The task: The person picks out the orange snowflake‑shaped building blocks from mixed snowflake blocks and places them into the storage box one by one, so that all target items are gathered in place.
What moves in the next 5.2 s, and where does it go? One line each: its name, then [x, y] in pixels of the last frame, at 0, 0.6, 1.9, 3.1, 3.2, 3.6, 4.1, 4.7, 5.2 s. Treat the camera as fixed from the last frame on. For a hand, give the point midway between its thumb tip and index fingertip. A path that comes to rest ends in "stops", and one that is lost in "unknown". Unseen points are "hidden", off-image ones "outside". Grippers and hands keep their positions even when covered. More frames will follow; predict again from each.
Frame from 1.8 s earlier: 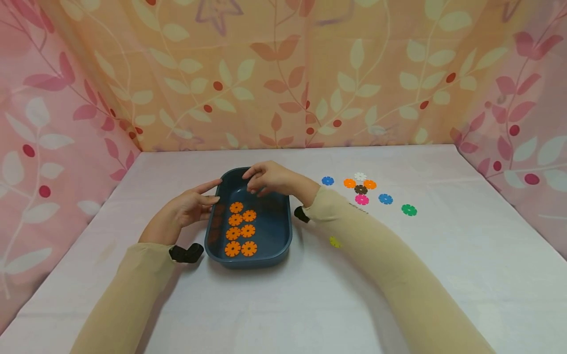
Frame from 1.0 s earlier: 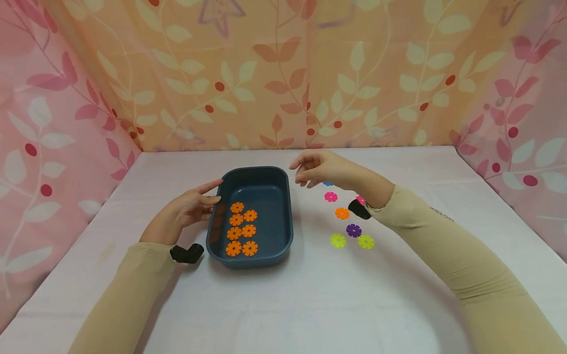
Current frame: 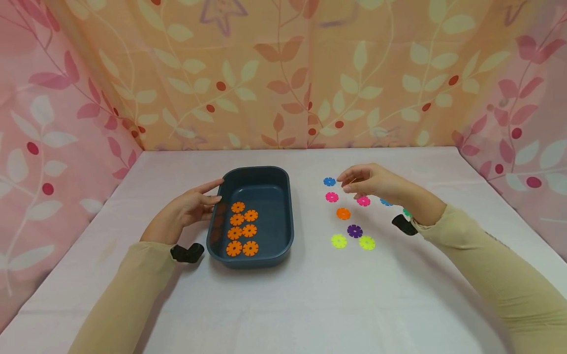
orange snowflake block: [343, 213] [343, 213] [344, 213] [335, 205] [332, 202] [318, 195] [298, 186] [273, 183] [258, 185]
right hand: [341, 186] [344, 204] [344, 215] [337, 202] [335, 198] [320, 189] [300, 181] [275, 174] [259, 178]

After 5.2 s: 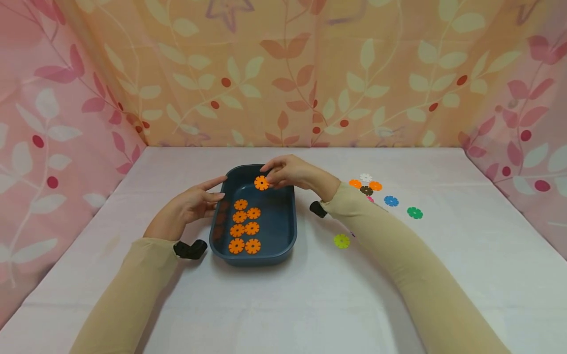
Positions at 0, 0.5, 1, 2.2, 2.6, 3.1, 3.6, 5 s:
orange snowflake block: [261, 183] [256, 195] [256, 198] [255, 205] stops
right hand: [262, 175] [252, 186] [253, 191] [251, 187] [249, 179] [259, 167] [282, 163] [359, 169]

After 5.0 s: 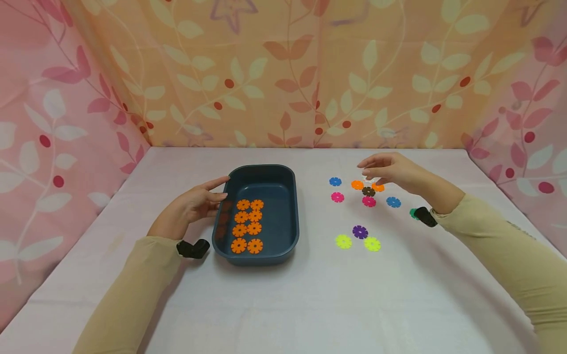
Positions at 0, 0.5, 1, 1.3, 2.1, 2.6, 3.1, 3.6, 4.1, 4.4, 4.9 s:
orange snowflake block: [378, 187] [378, 187] [378, 187] [378, 187] [377, 187] [379, 185] [378, 184] [371, 185] [360, 183] [352, 184] [336, 190]
right hand: [361, 170] [378, 173] [379, 182] [380, 183] [377, 187] [381, 186] [379, 181] [370, 180] [359, 179] [351, 180] [335, 184]

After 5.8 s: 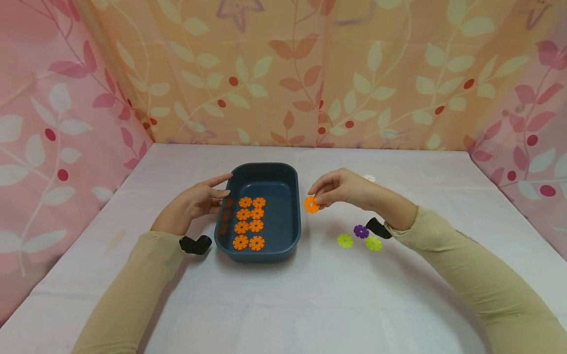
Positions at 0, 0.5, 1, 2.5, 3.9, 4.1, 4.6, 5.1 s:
orange snowflake block: [312, 204] [291, 217] [278, 225] [273, 244] stops
right hand: [312, 198] [291, 210] [271, 217] [260, 221] [325, 181] [336, 179] [355, 177] [362, 174]

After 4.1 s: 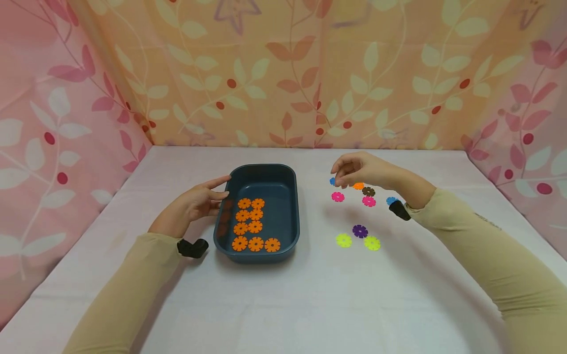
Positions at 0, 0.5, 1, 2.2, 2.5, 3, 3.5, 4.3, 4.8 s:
orange snowflake block: [358, 186] [358, 186] [358, 186] [357, 185] [357, 185] [360, 183] [357, 182] [345, 183] [330, 187]
right hand: [334, 179] [353, 177] [360, 174] [358, 185] [358, 185] [361, 184] [359, 179] [348, 178] [332, 182]

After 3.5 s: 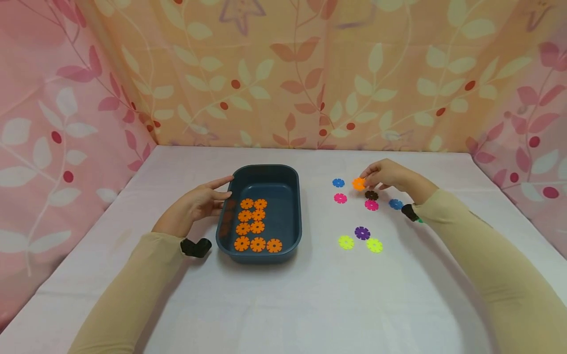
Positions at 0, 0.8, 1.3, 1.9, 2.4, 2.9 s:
orange snowflake block: [360, 184] [348, 184] [332, 189] [308, 200] [284, 208] [276, 219]
right hand: [362, 180] [351, 179] [335, 183] [310, 192] [284, 200] [270, 211]

